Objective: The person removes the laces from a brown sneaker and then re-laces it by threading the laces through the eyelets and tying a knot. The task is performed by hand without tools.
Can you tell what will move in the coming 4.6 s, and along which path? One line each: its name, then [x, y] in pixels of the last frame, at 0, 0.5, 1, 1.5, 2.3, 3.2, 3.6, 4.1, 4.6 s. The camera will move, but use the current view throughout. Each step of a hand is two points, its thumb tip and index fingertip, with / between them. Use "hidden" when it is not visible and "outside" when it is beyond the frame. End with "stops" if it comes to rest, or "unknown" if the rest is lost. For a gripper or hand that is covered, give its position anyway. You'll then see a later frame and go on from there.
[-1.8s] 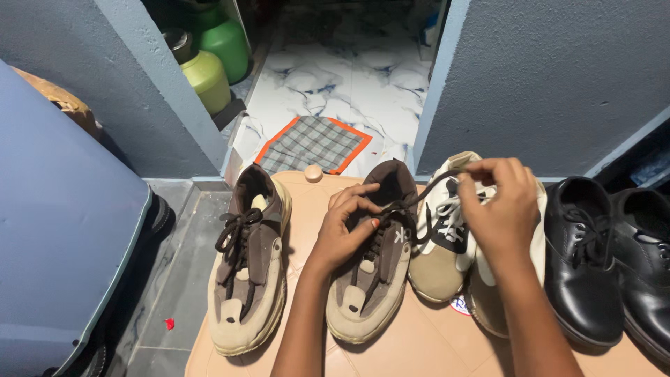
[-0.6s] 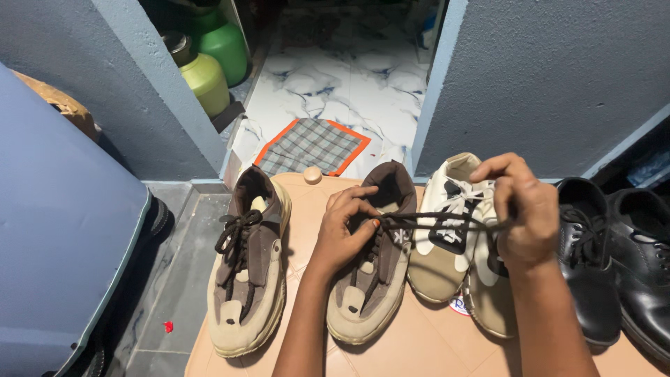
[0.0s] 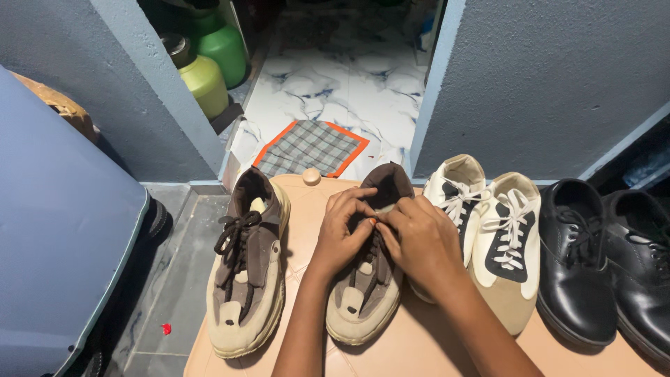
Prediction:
left hand: [371, 223]/[369, 218] [372, 224]/[374, 215] [371, 220]/[366, 214] [367, 219]/[365, 220] [298, 190]/[307, 183] [371, 225]/[373, 213] [377, 232]/[376, 228] [362, 211]/[365, 216] [377, 229]/[377, 219]
right hand: [379, 227]/[383, 218] [383, 230]/[392, 225] [383, 234]/[397, 229] [387, 228]/[398, 229] [474, 176]/[475, 173] [394, 230]/[384, 216] [395, 229]/[392, 218] stops

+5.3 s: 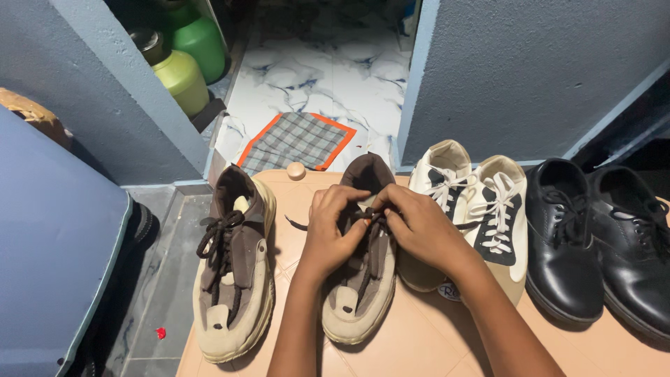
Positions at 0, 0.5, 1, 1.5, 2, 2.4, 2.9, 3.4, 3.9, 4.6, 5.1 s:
dark brown shoelace: [374, 222] [362, 229] [361, 216] [365, 228] [358, 224] [355, 220] [360, 225] [353, 218] [350, 213] [360, 220] [365, 228]
left hand: [362, 224]/[363, 199] [362, 210]/[360, 205] [365, 224]/[361, 208] [364, 215]/[363, 211] [346, 195]/[348, 197] [360, 221]/[360, 208] [370, 219]/[361, 213] [329, 192]/[325, 194] [366, 218]/[360, 197] [360, 209]/[354, 192] [371, 219]/[368, 214]
right hand: [387, 213]/[381, 205] [371, 217]/[371, 209] [364, 211]/[367, 202] [381, 201]/[376, 193] [367, 218]/[373, 210] [365, 212]/[365, 205] [369, 207]/[371, 202] [374, 212]/[372, 204] [372, 209]/[377, 208] [372, 211]/[378, 207] [373, 201]/[372, 198]

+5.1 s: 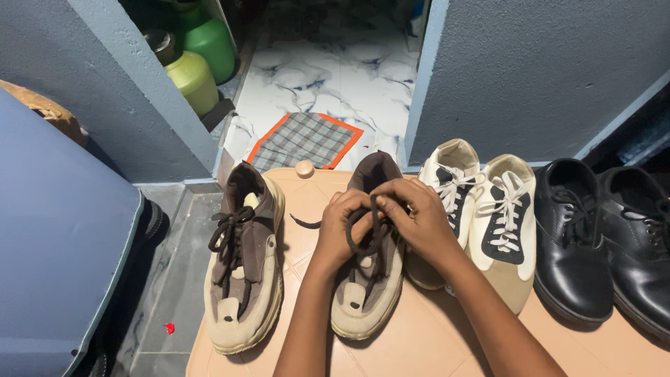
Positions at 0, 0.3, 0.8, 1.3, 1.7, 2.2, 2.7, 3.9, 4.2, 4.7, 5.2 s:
dark brown shoelace: [373, 224] [363, 222] [355, 216] [368, 235] [374, 224] [369, 227] [375, 221] [368, 225] [368, 225] [377, 215] [374, 215]
left hand: [379, 215]/[375, 211] [344, 193]/[347, 194] [330, 194]/[301, 175] [367, 204]/[374, 187] [366, 211]/[367, 206] [367, 208]/[363, 207] [367, 214]/[362, 205] [364, 216]/[356, 206] [361, 215]/[356, 206] [363, 212]/[360, 205] [363, 212]/[358, 200]
right hand: [381, 198]/[380, 194] [388, 210]/[385, 205] [373, 224]/[380, 211] [373, 220]/[374, 212] [392, 210]/[388, 208] [373, 214]/[373, 199] [385, 198]/[388, 196] [371, 218]/[374, 207] [370, 217]/[374, 211] [396, 196]/[396, 183] [392, 192]/[392, 190]

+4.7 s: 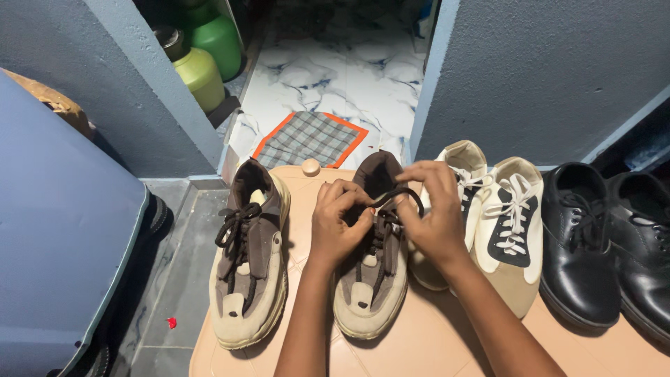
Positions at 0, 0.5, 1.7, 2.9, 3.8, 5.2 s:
dark brown shoelace: [384, 215] [381, 215] [391, 220] [386, 227] [370, 230] [372, 222]
left hand: [369, 211]/[367, 204] [369, 211]/[365, 199] [370, 213]/[366, 206] [379, 226]/[373, 223] [368, 212]/[368, 220] [366, 203]/[366, 203]
right hand: [403, 196]/[404, 183] [399, 192]/[399, 190] [450, 168]/[448, 165] [405, 210]/[394, 211] [383, 225]/[386, 214] [388, 219]/[387, 212]

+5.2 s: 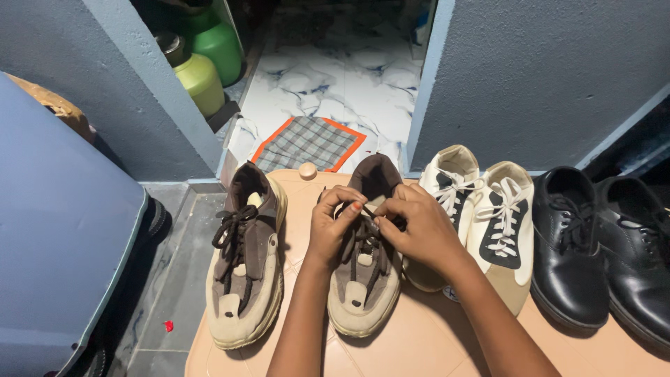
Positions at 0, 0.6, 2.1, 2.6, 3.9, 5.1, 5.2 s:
left hand: [361, 205]/[361, 205] [377, 223]/[376, 214] [362, 202]/[359, 198] [382, 225]/[375, 210] [380, 222]/[379, 214] [351, 196]/[351, 194] [355, 198]/[353, 195]
right hand: [382, 222]/[381, 215] [378, 210]/[377, 204] [380, 220]/[380, 213] [381, 209]/[381, 200] [379, 206]/[381, 201] [378, 213]/[384, 209] [382, 206]/[386, 203]

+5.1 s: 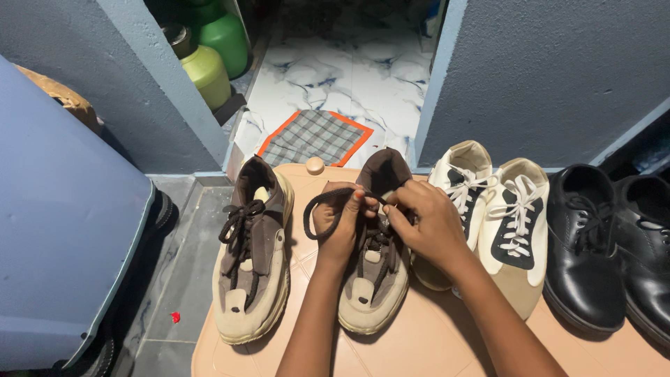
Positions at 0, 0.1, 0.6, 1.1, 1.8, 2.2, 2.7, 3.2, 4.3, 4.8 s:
dark brown shoelace: [370, 215] [369, 215] [375, 214] [382, 214] [373, 217] [369, 209] [359, 217] [371, 234] [375, 222] [373, 222]
left hand: [359, 192]/[359, 190] [363, 193]/[362, 191] [361, 193]/[348, 177] [364, 203]/[366, 199] [362, 204]/[371, 200] [351, 195]/[349, 195] [315, 181]/[314, 189] [366, 205]/[379, 191] [367, 217]/[365, 208] [365, 219]/[363, 210]
right hand: [387, 210]/[393, 206] [391, 202]/[396, 199] [456, 161]/[453, 165] [404, 192]/[405, 186] [377, 221]/[382, 216] [386, 217]/[384, 221] [380, 220]/[383, 221] [374, 224]/[375, 216] [392, 208]/[386, 200] [385, 203]/[385, 203]

